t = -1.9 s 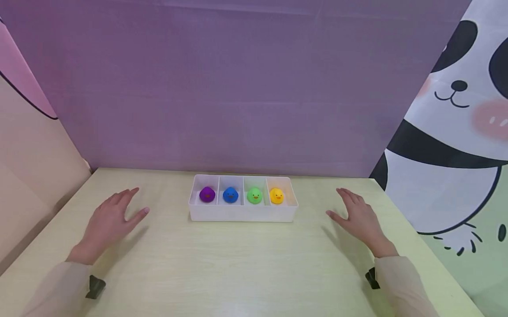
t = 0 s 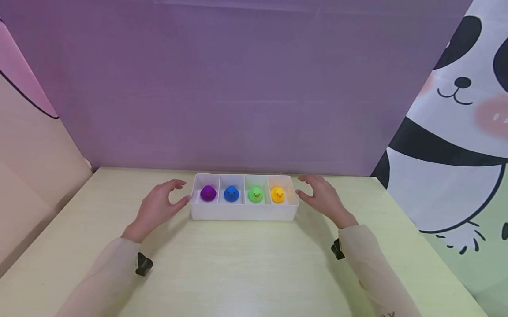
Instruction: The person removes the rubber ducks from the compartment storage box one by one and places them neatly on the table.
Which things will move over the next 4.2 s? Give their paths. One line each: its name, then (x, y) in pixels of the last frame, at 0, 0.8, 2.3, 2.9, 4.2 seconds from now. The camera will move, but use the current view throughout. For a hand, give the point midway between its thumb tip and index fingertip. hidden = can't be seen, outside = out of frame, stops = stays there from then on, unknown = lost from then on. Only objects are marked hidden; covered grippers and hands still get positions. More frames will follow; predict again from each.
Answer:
left hand: (199, 190) (210, 186) (212, 190) stops
right hand: (306, 185) (292, 183) (287, 192) (286, 193) (289, 186)

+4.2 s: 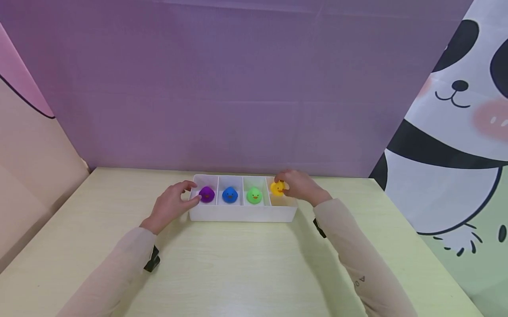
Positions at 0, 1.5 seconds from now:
yellow rubber duck: (278, 188) (301, 181)
right hand: (287, 187) (311, 180)

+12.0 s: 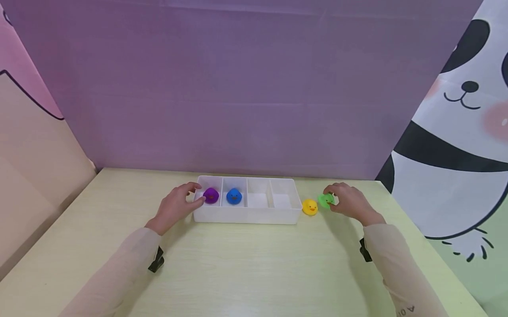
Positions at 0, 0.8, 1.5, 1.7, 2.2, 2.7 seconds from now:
right hand: (334, 200) (335, 205) (336, 205) (337, 204) (334, 197) (318, 193)

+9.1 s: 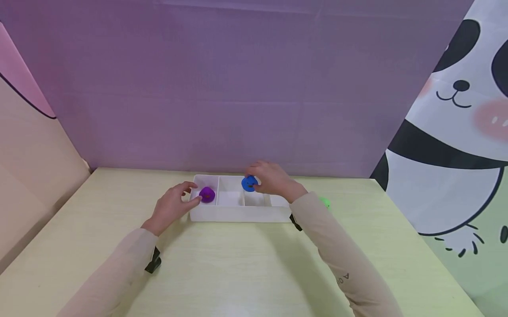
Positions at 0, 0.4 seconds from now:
blue rubber duck: (249, 183) (263, 182)
right hand: (260, 182) (273, 181)

